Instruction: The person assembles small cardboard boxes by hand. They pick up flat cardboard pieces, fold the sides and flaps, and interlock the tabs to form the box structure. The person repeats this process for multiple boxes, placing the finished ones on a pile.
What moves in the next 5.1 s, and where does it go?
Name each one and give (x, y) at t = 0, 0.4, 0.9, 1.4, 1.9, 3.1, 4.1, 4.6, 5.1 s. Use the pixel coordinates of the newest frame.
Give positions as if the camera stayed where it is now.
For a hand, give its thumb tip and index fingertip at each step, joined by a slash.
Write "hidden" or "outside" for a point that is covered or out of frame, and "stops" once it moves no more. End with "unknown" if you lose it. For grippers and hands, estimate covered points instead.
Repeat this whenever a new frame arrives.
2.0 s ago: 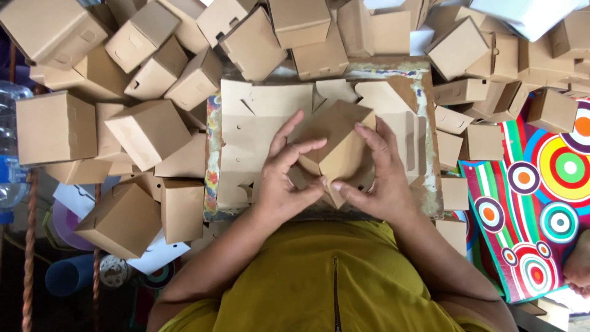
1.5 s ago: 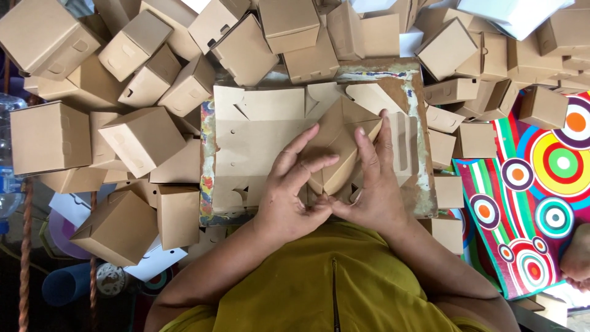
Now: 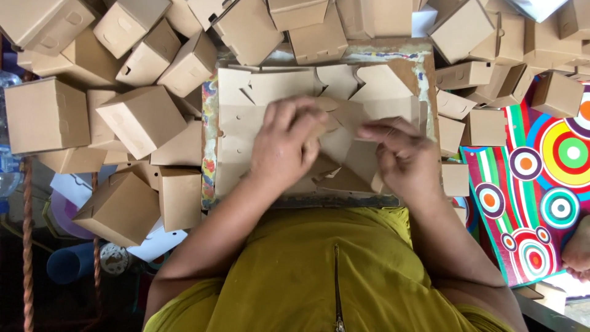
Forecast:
brown cardboard box: (343, 143) (367, 123) (350, 148) (347, 147) (334, 133) (345, 190) (272, 61) (308, 69) (327, 87)
left hand: (306, 132)/(323, 120) (285, 109)/(275, 120) (314, 112)/(304, 106) (292, 108)/(292, 111) (254, 82)/(255, 82) (313, 116)/(312, 128) (298, 91)/(292, 89) (298, 102)/(298, 106) (283, 103)/(277, 91)
right hand: (384, 138)/(355, 131) (449, 119)/(443, 99) (421, 134)/(406, 119) (414, 130)/(412, 124) (422, 123)/(428, 124) (343, 128)/(340, 127) (330, 121)/(317, 109) (332, 93)/(318, 87) (388, 79)/(384, 81)

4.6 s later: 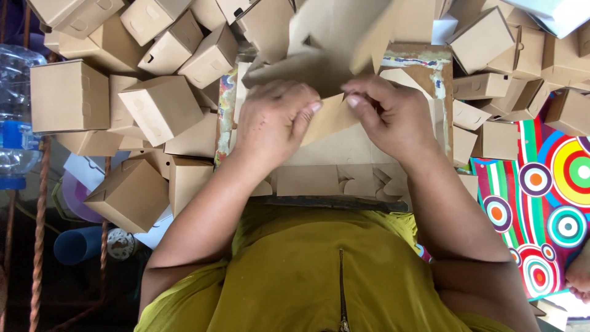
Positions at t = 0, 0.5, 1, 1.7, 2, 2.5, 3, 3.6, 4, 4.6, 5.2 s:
brown cardboard box: (332, 69) (349, 88) (359, 87) (343, 144) (343, 143) (338, 141) (336, 128) (329, 133) (325, 138) (330, 138) (331, 133)
left hand: (319, 101)/(319, 105) (304, 101)/(299, 88) (291, 89)/(292, 88) (266, 153)/(271, 150) (283, 164)/(281, 134) (310, 220)/(307, 166) (281, 177)/(286, 167) (331, 161)/(335, 127) (334, 178)/(343, 128) stops
right hand: (353, 94)/(340, 88) (410, 84)/(406, 86) (412, 119)/(402, 129) (446, 201)/(421, 191) (422, 132)/(439, 123) (442, 127)/(442, 124) (444, 126)/(439, 130) (424, 144)/(430, 154) (374, 151)/(379, 136) (490, 159)/(491, 155) (483, 165)/(514, 174)

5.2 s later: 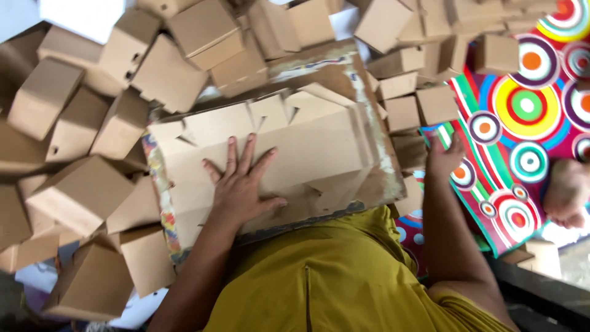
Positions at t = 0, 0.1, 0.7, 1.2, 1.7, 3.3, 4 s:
brown cardboard box: (267, 157) (265, 159) (263, 164) (260, 161) (268, 165) (143, 215) (143, 215)
brown cardboard box with round holes: hidden hidden outside outside outside (356, 91) (257, 172)
right hand: (431, 132)/(461, 131) (436, 107)/(459, 98) (254, 90)/(251, 63) (444, 41)/(457, 37) (451, 14)/outside (398, 118)/(372, 79) (303, 194)/(328, 107)

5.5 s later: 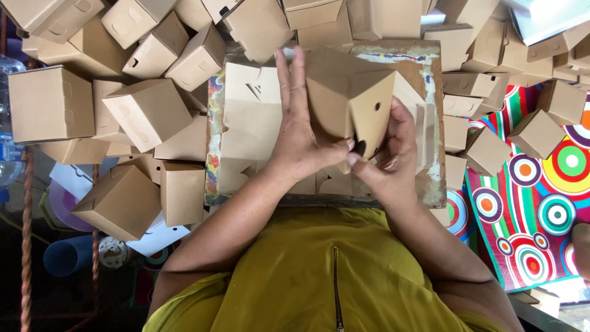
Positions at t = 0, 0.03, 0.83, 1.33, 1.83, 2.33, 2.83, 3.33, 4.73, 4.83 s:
brown cardboard box with round holes: (348, 106) (347, 106) (368, 89) (382, 84) (361, 112) (355, 132) (356, 177) (366, 159) (484, 158) (479, 153)
left hand: (349, 142)/(289, 51) (345, 145)/(295, 53) (342, 139)/(288, 71) (277, 102)/(265, 58) (356, 110)/(367, 50) (331, 101)/(350, 67) (350, 142)/(366, 122) (344, 106)/(364, 95) (476, 126)/(457, 72) (458, 122)/(455, 70)
right hand: (351, 155)/(388, 99) (348, 157)/(388, 101) (375, 140)/(439, 83) (495, 90)/(468, 64) (427, 133)/(442, 76) (445, 140)/(447, 95) (425, 162)/(443, 108) (475, 127)/(481, 93) (576, 131)/(581, 100) (583, 124)/(572, 94)

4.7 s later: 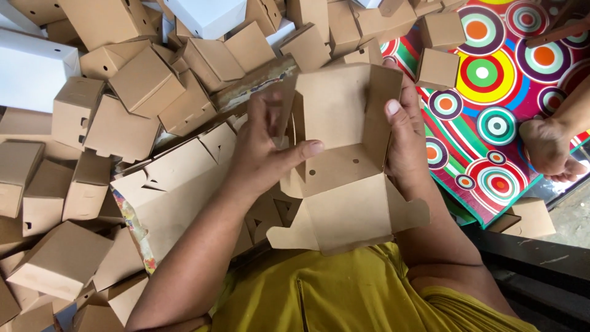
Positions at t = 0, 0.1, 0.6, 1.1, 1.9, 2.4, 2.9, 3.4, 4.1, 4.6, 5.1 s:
brown cardboard box with round holes: (339, 161) (334, 159) (276, 164) (210, 166) (214, 194) (211, 229) (206, 209) (269, 209) (248, 190) (217, 184) (233, 187)
left hand: (312, 144)/(280, 102) (300, 144)/(279, 100) (176, 164)/(163, 135) (130, 227)/(30, 152) (179, 184)/(123, 140) (132, 193)/(117, 195) outside (193, 191)/(196, 176) (157, 203)/(155, 199) (106, 203)/(92, 185) (247, 210)/(231, 167)
right hand: (395, 101)/(394, 67) (391, 96)/(385, 66) (324, 154)/(306, 71) (242, 156)/(197, 90) (255, 159)/(194, 128) (240, 160)/(234, 147) (255, 124)/(250, 119) (286, 123)/(276, 118) (313, 111)/(302, 99) (288, 83)/(284, 80) (397, 125)/(405, 116)

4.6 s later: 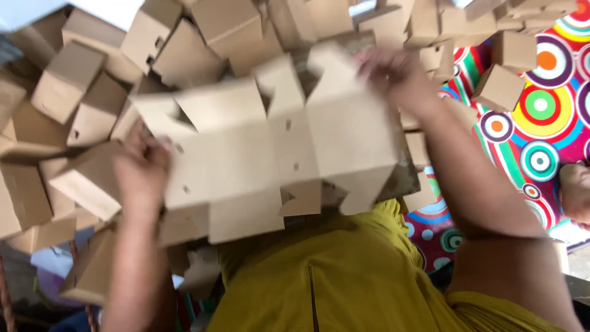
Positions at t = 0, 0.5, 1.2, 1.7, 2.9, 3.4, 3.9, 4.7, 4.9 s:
brown cardboard box: hidden hidden hidden hidden outside (573, 61) (432, 47) (332, 103) (313, 96)
left hand: (158, 143)/(150, 122) (291, 185)/(284, 138) (296, 189)/(286, 148) (293, 190)/(284, 147) (264, 197)/(248, 131) unknown
right hand: (370, 68)/(368, 63) (446, 139)/(456, 132) (417, 131)/(426, 122) (437, 44)/(446, 31) outside unknown

